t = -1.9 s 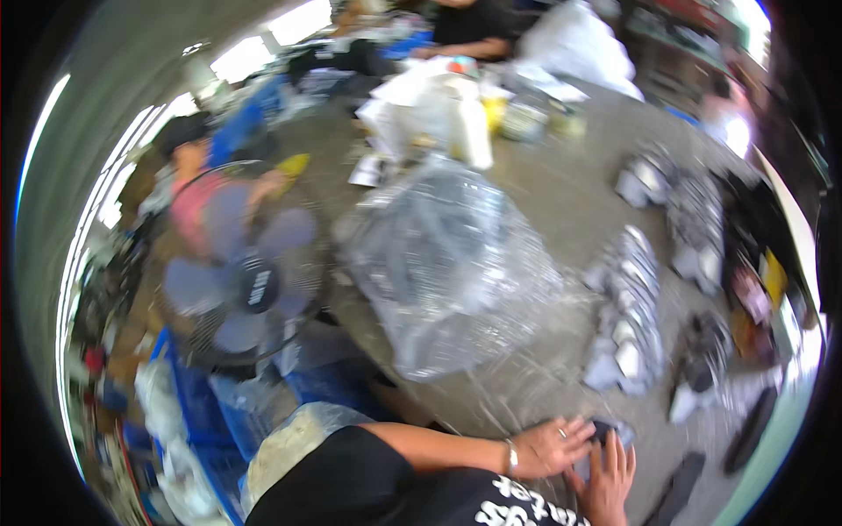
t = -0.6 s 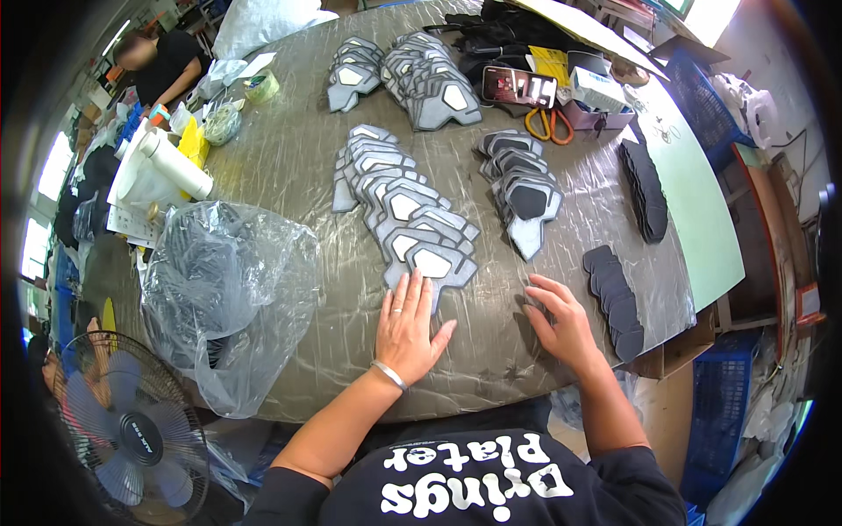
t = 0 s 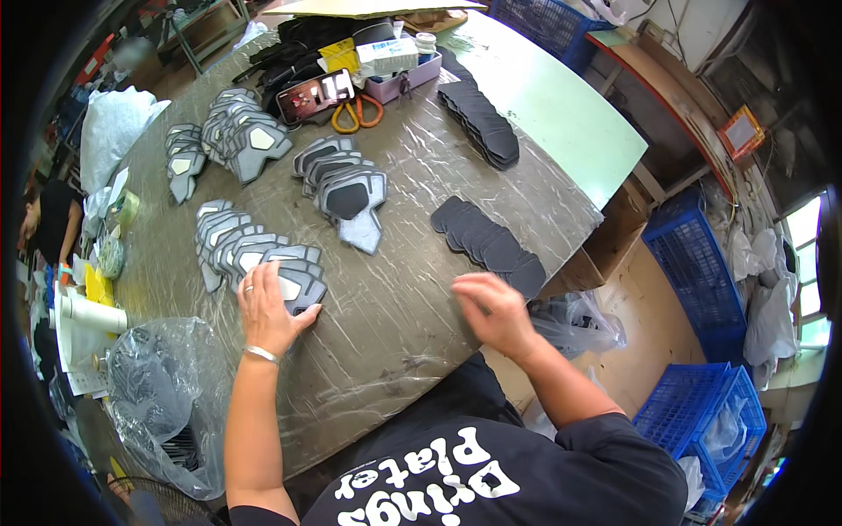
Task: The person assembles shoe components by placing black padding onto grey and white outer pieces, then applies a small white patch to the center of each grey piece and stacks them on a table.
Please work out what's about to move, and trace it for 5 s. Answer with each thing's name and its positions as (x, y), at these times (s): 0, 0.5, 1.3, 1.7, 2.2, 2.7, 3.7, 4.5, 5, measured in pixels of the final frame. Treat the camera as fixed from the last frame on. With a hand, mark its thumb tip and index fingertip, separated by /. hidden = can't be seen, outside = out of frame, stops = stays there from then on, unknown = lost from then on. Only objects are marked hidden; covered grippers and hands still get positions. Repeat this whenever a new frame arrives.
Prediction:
grey and white shoe piece: (295, 289) (331, 348) (324, 348) stops
black pad: (528, 277) (528, 277) (528, 277) (528, 277) (512, 287) (375, 368) (340, 349) (338, 334) (339, 343)
left hand: (308, 307)/(273, 259) (340, 342)/(300, 322) (465, 275)/(486, 248) (479, 254)/(499, 228) (472, 251)/(495, 222) (363, 379)/(362, 376) (324, 354)/(319, 364) (359, 385)/(333, 350) (368, 388)/(333, 347)
right hand: (465, 296)/(460, 287) (490, 273)/(495, 267) (516, 245)/(513, 232) (513, 238)/(516, 235) (536, 289)/(538, 286) (393, 349)/(385, 316) (354, 341)/(370, 348) (348, 385)/(321, 343) (375, 390)/(350, 347)

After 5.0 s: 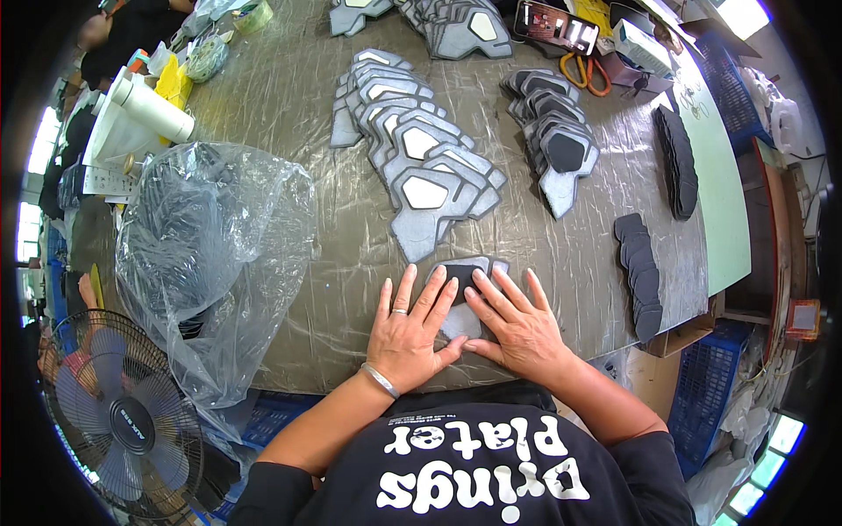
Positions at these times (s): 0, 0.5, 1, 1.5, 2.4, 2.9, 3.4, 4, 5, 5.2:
grey and white shoe piece: (464, 302) (464, 302) (469, 296) (573, 176) stops
grey and white shoe piece: (428, 201) (428, 201) (428, 201) (428, 201) (462, 289) (469, 285) (466, 296) stops
grey and white shoe piece: (445, 163) (445, 163) (445, 163) (445, 163) (441, 245) stops
grey and white shoe piece: hidden hidden hidden (425, 145) (444, 216) stops
black pad: (462, 280) (457, 280) (462, 276) (574, 162) stops
black pad: hidden hidden hidden hidden (650, 323) (650, 323) (646, 324) (689, 320) (462, 284) (462, 283)
left hand: (459, 339)/(453, 281) (451, 353)/(447, 297) (445, 345)/(438, 289) (444, 252)/(411, 203) (464, 325)/(444, 278) (482, 334)/(486, 292) (603, 331)/(626, 313) (607, 335)/(627, 311) (438, 287)/(416, 262) (438, 288)/(417, 264)
right hand: (466, 346)/(469, 291) (469, 353)/(462, 298) (494, 276)/(498, 247) (484, 214)/(496, 178) (495, 232)/(474, 211) (655, 305)/(657, 299) (623, 333)/(631, 328) (683, 335)/(685, 333) (485, 284)/(491, 297) (484, 283)/(491, 296)

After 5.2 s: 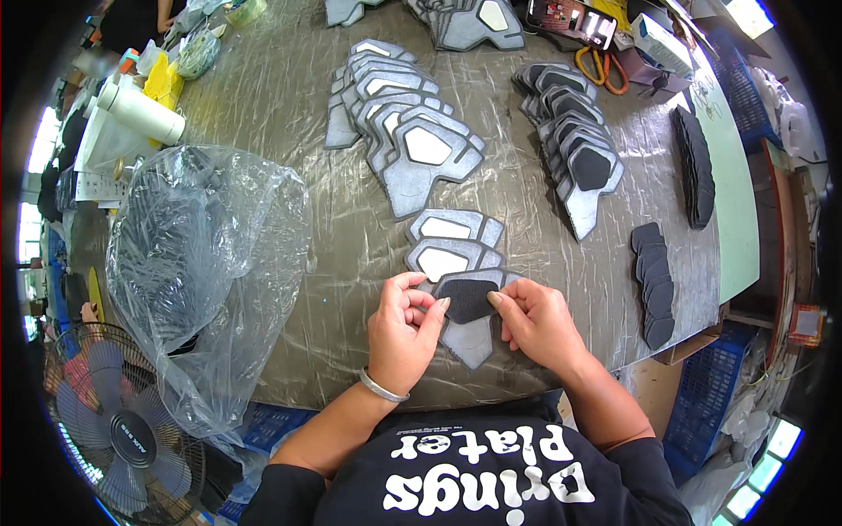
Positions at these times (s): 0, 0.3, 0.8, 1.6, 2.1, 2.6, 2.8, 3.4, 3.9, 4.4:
grey and white shoe piece: (468, 322) (468, 322) (468, 322) (468, 322) (468, 322) (594, 214) (583, 208) stops
grey and white shoe piece: (449, 262) (449, 262) (449, 262) (449, 262) (449, 262) (453, 272) (450, 275) (468, 316) stops
black pad: (467, 299) (467, 298) (462, 289) (467, 295) (472, 287) (591, 195) (585, 193) stops
left hand: (442, 303)/(419, 277) (443, 303)/(423, 278) (445, 335)/(452, 295) (459, 353)/(453, 299) (461, 354)/(451, 292) (447, 291)/(417, 229) (450, 297)/(426, 240) (545, 342)/(567, 302) (618, 297)/(642, 279) (621, 291)/(644, 275)
right hand: (491, 298)/(498, 311) (489, 296)/(497, 307) (468, 334)/(470, 294) (457, 339)/(463, 283) (484, 312)/(508, 256) (618, 195)/(622, 177) (648, 209)/(657, 183) (633, 300)/(642, 292) (661, 285)/(667, 276) (658, 325)/(665, 325)

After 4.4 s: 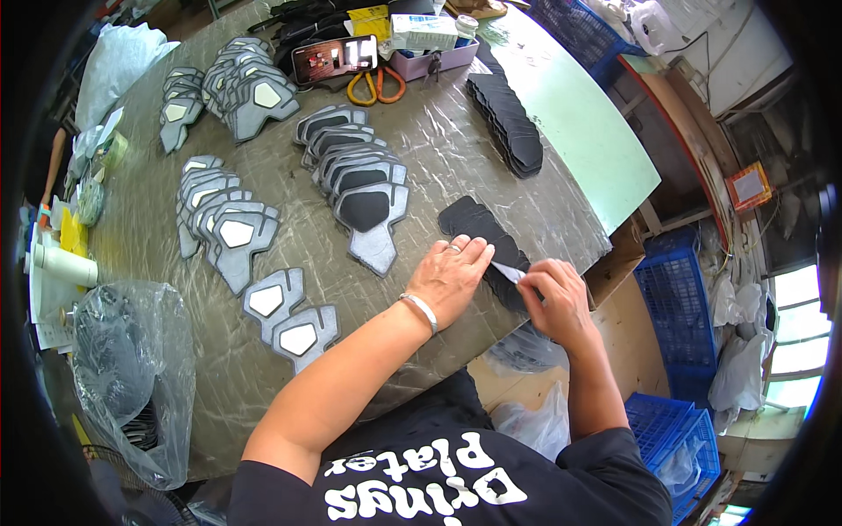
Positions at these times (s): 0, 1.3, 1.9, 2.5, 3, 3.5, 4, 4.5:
grey and white shoe piece: (304, 341) (304, 341) (304, 341) (304, 341) (304, 341) (304, 341) (306, 354) (371, 231)
grey and white shoe piece: (272, 301) (272, 301) (272, 301) (272, 301) (272, 301) (272, 301) (272, 301) (289, 296)
black pad: (510, 275) (315, 337) (318, 337) (318, 334) (302, 335) (308, 333) (303, 336) (366, 218)
left hand: (470, 272)/(490, 246) (306, 373)/(295, 354) (322, 370)/(304, 341) (320, 369)/(312, 335) (330, 385)/(310, 348) (329, 382)/(309, 348) (322, 383)/(306, 353) (307, 313)/(278, 270)
right hand: (524, 285)/(530, 282) (330, 319)/(342, 319) (331, 324)/(342, 322) (336, 326)/(348, 308) (332, 384)/(298, 333) (353, 381)/(327, 341) (325, 343)/(317, 297) (407, 186)/(398, 157)

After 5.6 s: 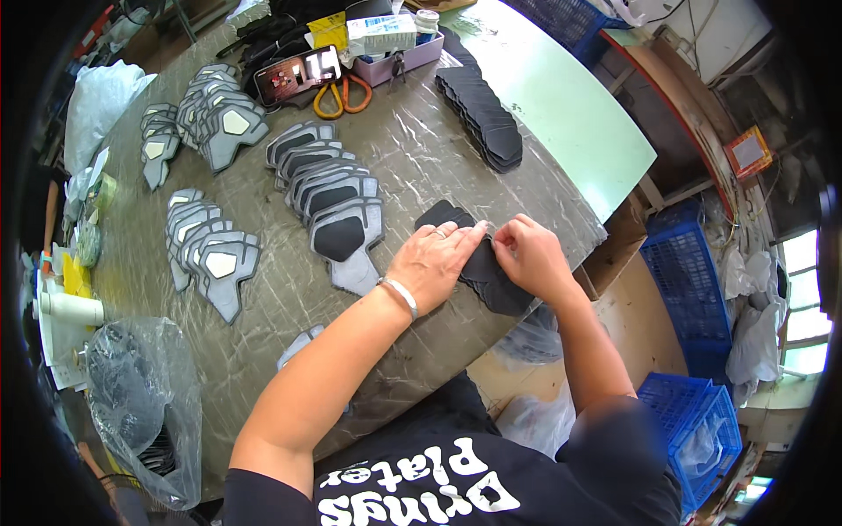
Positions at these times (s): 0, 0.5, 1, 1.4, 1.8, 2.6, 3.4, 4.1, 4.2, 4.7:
black pad: (501, 287) (499, 284) (490, 272) (498, 265) (477, 257) (468, 220) (329, 359) (327, 359) (327, 360) (316, 364)
left hand: (455, 254)/(481, 224) (461, 258)/(481, 227) (459, 258)/(478, 228) (448, 257)/(470, 223) (492, 322)/(502, 292) (492, 352)/(501, 319) (339, 407)/(317, 386) (341, 404)/(322, 383) (343, 404)/(322, 381) (345, 401)/(314, 366)
right hand: (496, 245)/(502, 243) (493, 252)/(499, 228) (508, 286)/(509, 280) (525, 245)/(529, 241) (486, 242)/(491, 234) (468, 226)/(478, 192) (328, 344)/(324, 283) (328, 347)/(321, 288) (326, 347)/(319, 290) (331, 378)/(304, 351)

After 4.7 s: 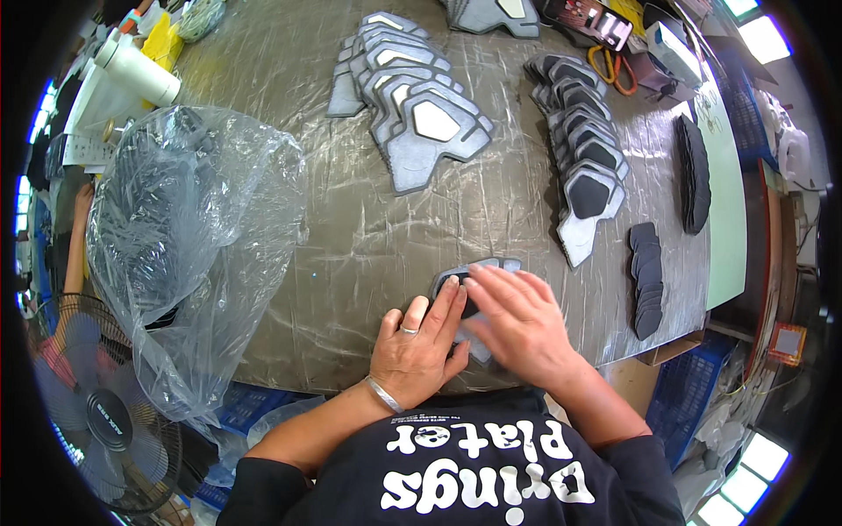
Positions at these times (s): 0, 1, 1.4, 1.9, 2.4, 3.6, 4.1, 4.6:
grey and white shoe piece: (472, 305) (472, 305) (472, 305) (477, 305) (591, 236) (600, 180) stops
grey and white shoe piece: (434, 131) (434, 131) (434, 131) (434, 131) (434, 131) (451, 209) (454, 275) (455, 284)
grey and white shoe piece: hidden hidden hidden hidden (439, 99) (445, 166) (469, 233) (467, 238)
stack of grey and white shoe pieces: (393, 75) (393, 75) (393, 75) (393, 75) (393, 75) (428, 130) (432, 138) (432, 138)
black pad: (466, 291) (465, 283) (465, 285) (470, 285) (588, 216) (606, 167) stops
left hand: (460, 342)/(461, 292) (446, 350)/(456, 306) (455, 344)/(453, 289) (455, 337)/(454, 286) (458, 326)/(452, 274) (429, 84)/(411, 57) (441, 267)/(420, 212) (460, 290)/(459, 239)
right hand: (478, 316)/(481, 275) (471, 349)/(471, 305) (458, 313)/(461, 272) (473, 309)/(492, 261) (590, 226)/(599, 194) (474, 252)/(500, 190) (470, 289)/(479, 244) (596, 308)/(609, 292)

